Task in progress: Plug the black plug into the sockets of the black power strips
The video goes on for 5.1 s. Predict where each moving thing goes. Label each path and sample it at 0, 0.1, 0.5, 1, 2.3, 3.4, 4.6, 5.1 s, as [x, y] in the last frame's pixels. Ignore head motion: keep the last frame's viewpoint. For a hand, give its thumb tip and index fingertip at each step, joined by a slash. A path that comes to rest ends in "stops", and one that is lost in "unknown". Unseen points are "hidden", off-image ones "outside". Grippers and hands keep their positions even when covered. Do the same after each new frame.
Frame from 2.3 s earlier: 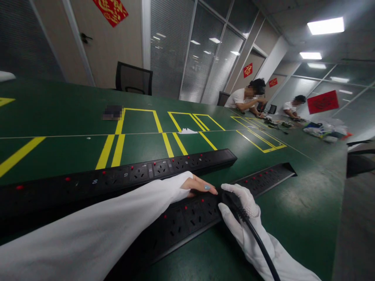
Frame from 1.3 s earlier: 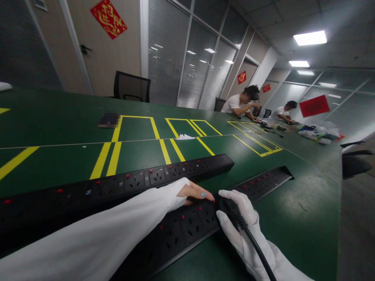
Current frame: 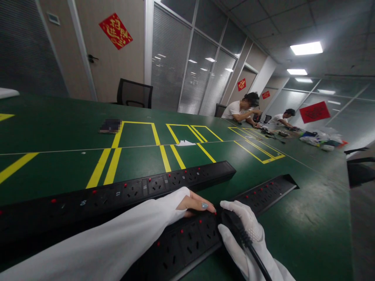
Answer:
left hand: [209, 209]/[213, 209] [209, 209]/[213, 209] [209, 210]/[214, 211] [210, 210]/[214, 211] [212, 212]/[215, 211] [209, 212]/[215, 201] [210, 208]/[214, 202] [208, 213]/[215, 196]

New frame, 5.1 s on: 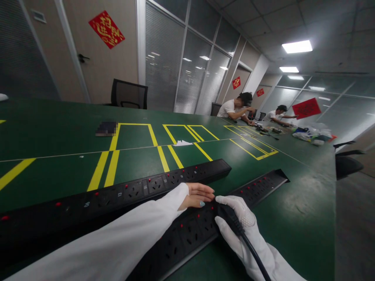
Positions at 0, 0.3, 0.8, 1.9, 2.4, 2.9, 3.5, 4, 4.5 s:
left hand: [205, 208]/[211, 192] [205, 209]/[212, 193] [206, 208]/[210, 195] [208, 206]/[210, 196] [208, 205]/[209, 195] [206, 208]/[206, 197] [207, 205]/[195, 197] [207, 207]/[198, 199] [207, 207]/[203, 200]

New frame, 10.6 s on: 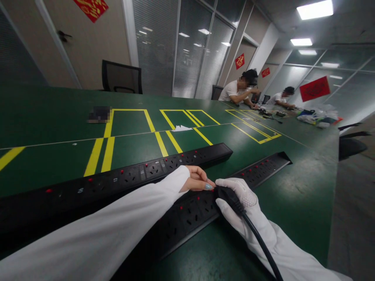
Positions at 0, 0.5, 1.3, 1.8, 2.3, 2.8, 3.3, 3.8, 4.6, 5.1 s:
left hand: [215, 186]/[205, 180] [214, 187]/[205, 181] [212, 186]/[204, 180] [213, 186]/[206, 182] [213, 194]/[211, 183] [213, 192]/[211, 182] [213, 192]/[211, 181] [211, 188]/[212, 180] [211, 190]/[214, 177] [215, 191]/[216, 179]

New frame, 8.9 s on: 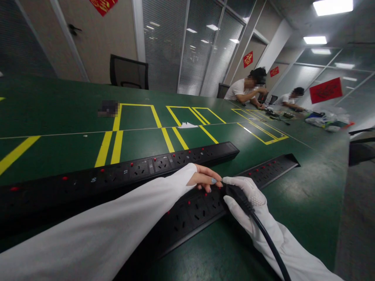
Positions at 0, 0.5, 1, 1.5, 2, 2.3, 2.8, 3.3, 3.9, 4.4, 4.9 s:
left hand: [218, 182]/[221, 180] [217, 183]/[221, 180] [216, 183]/[221, 181] [221, 188]/[222, 181] [220, 187]/[223, 182] [220, 188]/[222, 182] [220, 187]/[223, 182] [220, 186]/[222, 181] [220, 187]/[223, 181] [221, 189]/[224, 183] [222, 192]/[224, 183]

